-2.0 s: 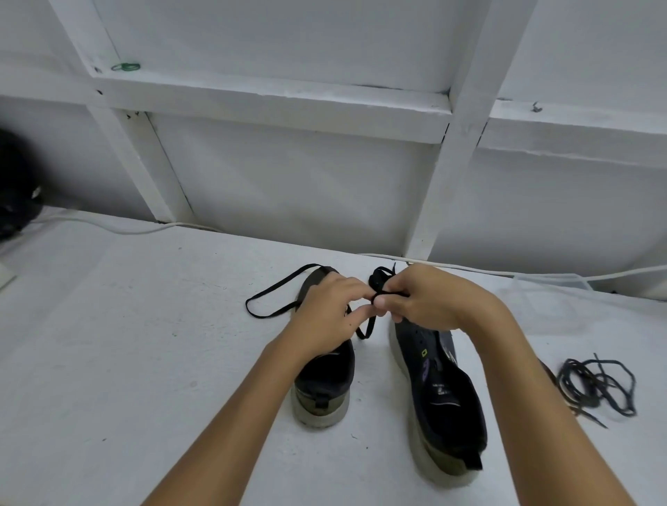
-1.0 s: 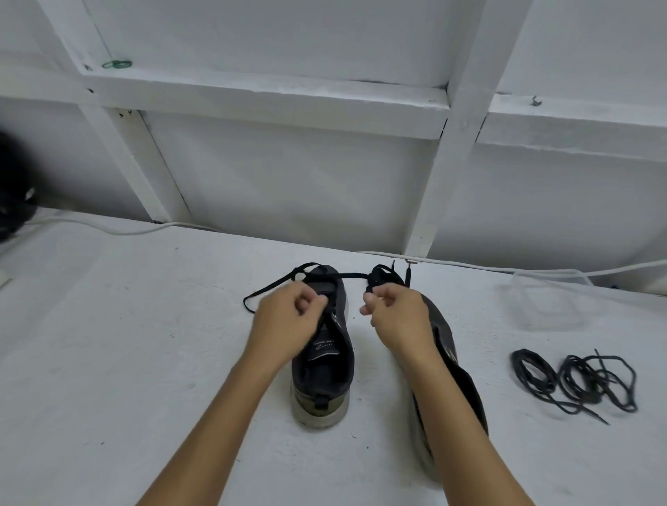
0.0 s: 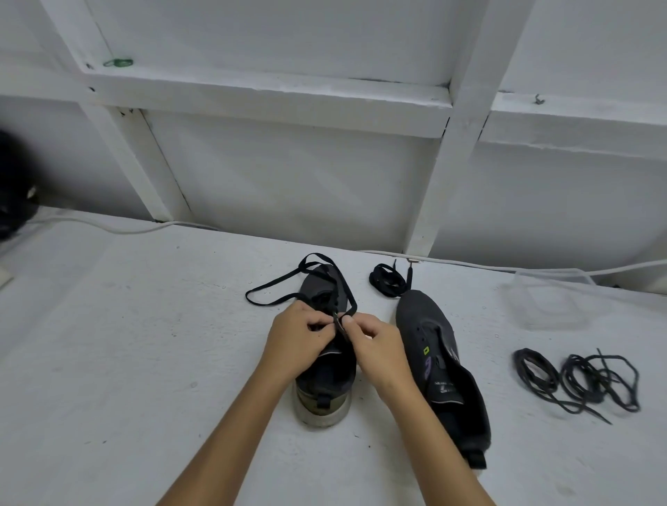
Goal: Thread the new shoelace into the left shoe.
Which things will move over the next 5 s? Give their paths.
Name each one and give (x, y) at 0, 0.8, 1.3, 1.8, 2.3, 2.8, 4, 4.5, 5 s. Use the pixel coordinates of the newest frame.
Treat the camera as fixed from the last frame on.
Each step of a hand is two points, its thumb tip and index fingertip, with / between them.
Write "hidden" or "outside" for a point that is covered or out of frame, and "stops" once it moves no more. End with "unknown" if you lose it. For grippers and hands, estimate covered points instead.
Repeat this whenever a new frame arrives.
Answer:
black flat shoelace: (320, 276) (322, 298) (322, 294) (317, 295) (320, 296) (329, 292) (334, 305) (322, 307) (329, 302)
left hand: (335, 322)/(340, 321) (288, 298)/(293, 313) (334, 331)/(334, 333) (336, 337)/(336, 339) (337, 339)/(338, 340) (332, 322)/(334, 326) (331, 325)/(325, 326) (274, 281)/(272, 293) (290, 273)/(288, 272)
right hand: (345, 318)/(336, 331) (347, 327)/(339, 355) (344, 286)/(348, 301) (333, 269)/(337, 279) (341, 263)/(341, 273) (346, 295)/(365, 284) (351, 335)/(347, 329) (356, 332)/(350, 333) (373, 256)/(354, 266)

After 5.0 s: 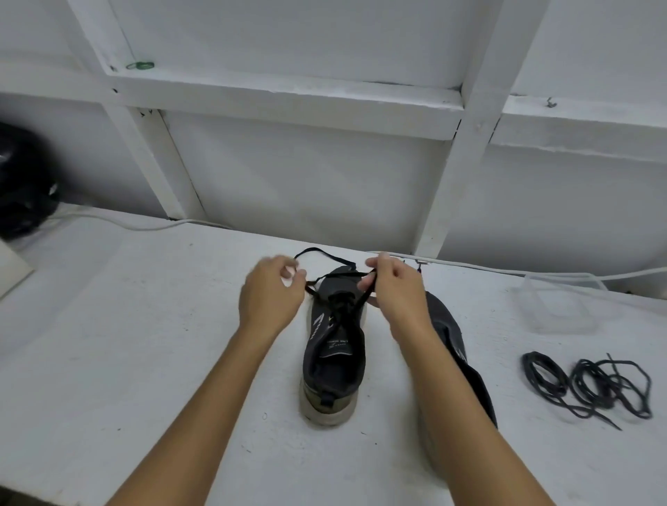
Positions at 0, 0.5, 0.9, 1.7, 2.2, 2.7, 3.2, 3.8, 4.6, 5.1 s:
left hand: (301, 271)/(298, 269) (328, 279)/(329, 291) (326, 262)/(335, 281) (282, 290)/(282, 304) (273, 297)/(278, 308) (302, 296)/(306, 307) (311, 293)/(314, 302) (307, 320)/(313, 317) (319, 325)/(316, 322) (319, 325)/(316, 325)
right hand: (383, 255)/(363, 265) (365, 276)/(354, 278) (336, 279)/(335, 300) (405, 282)/(414, 278) (402, 264)/(398, 269) (342, 285)/(338, 294) (326, 291)/(322, 296) (344, 315)/(339, 312) (327, 333)/(332, 350) (333, 336)/(327, 342)

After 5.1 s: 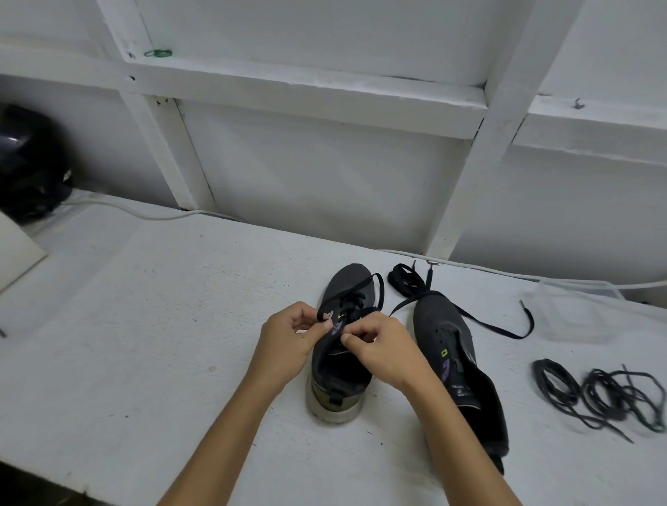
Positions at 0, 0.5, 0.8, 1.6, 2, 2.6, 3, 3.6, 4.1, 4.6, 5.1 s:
black flat shoelace: (352, 304) (352, 304) (352, 303) (356, 314) (349, 307) (350, 311) (357, 312) (350, 311) (361, 302) (360, 295) (367, 294)
left hand: (329, 322)/(326, 322) (328, 329)/(328, 326) (332, 327)/(336, 327) (329, 333)/(329, 317) (331, 330)/(335, 328) (329, 330)/(327, 316) (335, 332)/(338, 319) (238, 303)/(240, 305) (356, 314)/(358, 298) (330, 305)/(351, 271) (384, 297)/(392, 286)
right hand: (343, 334)/(337, 340) (337, 335)/(335, 337) (339, 334)/(335, 336) (418, 271)/(415, 288) (361, 310)/(363, 321) (346, 333)/(340, 321) (378, 301)/(374, 316) (393, 297)/(379, 291) (377, 298)/(379, 301) (417, 290)/(417, 302) (394, 293)/(397, 304)

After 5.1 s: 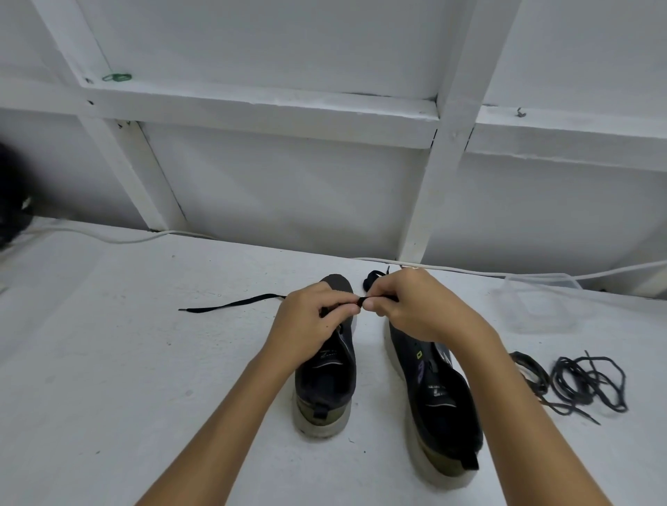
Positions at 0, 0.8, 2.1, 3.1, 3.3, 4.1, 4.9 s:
black flat shoelace: (339, 304) (325, 304) (333, 306) (334, 308) (334, 309) (329, 319) (327, 323)
left hand: (356, 305)/(362, 294) (249, 287)/(256, 289) (336, 336)/(341, 335) (338, 342)/(339, 341) (342, 351)/(341, 341) (220, 279)/(225, 289) (274, 281)/(272, 300)
right hand: (364, 300)/(367, 311) (391, 300)/(387, 311) (355, 336)/(348, 333) (358, 340)/(344, 340) (350, 340)/(339, 343) (349, 351)/(334, 346) (353, 349)/(337, 352)

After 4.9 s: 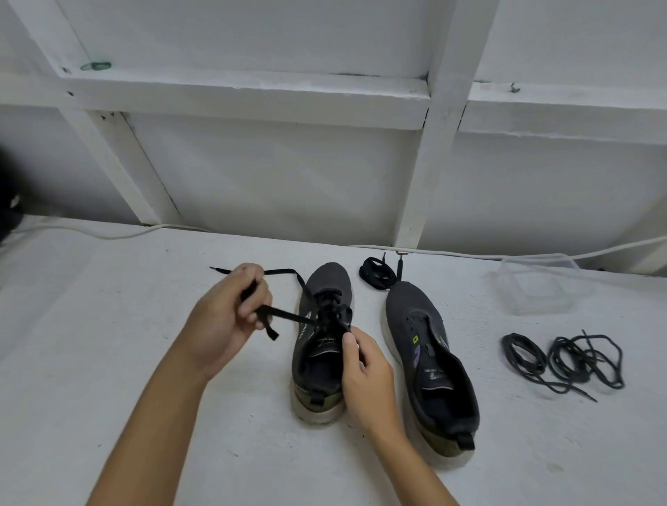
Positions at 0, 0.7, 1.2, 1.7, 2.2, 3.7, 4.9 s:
black flat shoelace: (320, 310) (325, 307) (326, 303) (331, 301) (327, 307) stops
left hand: (264, 270)/(263, 289) (317, 315)/(320, 322) (309, 289)/(309, 267) (321, 309)/(322, 313) (281, 340)/(260, 322) (312, 302)/(314, 305) (317, 317)/(321, 317)
right hand: (349, 336)/(332, 339) (350, 334)/(333, 328) (342, 293)/(334, 309) (381, 300)/(367, 302) (361, 323)/(363, 302) (337, 307)/(334, 311) (339, 315)/(336, 321)

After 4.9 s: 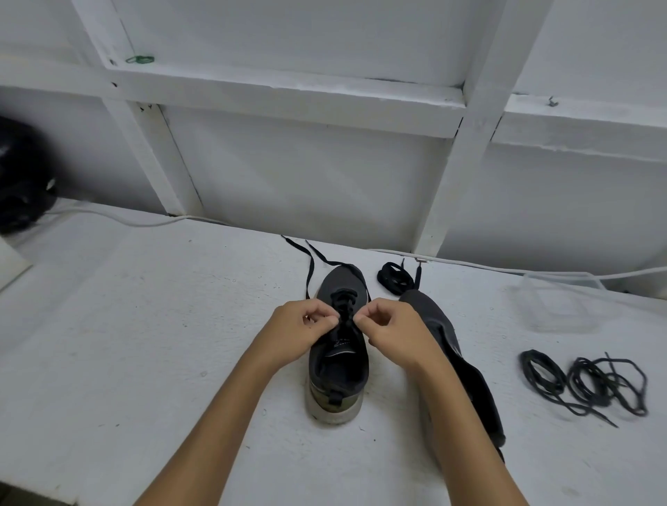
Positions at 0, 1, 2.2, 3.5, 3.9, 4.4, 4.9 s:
black flat shoelace: (345, 310) (345, 311) (341, 310) (336, 312) (328, 293) (345, 301) (347, 297)
left hand: (336, 317)/(340, 318) (333, 316)/(343, 317) (305, 323)/(303, 325) (305, 284)/(312, 294) (322, 244)/(347, 237) (330, 304)/(331, 301) (340, 304)/(347, 284)
right hand: (358, 317)/(355, 323) (356, 319)/(352, 322) (383, 315)/(378, 315) (371, 298)/(360, 290) (319, 291)/(323, 306) (361, 287)/(346, 286) (361, 280)/(351, 280)

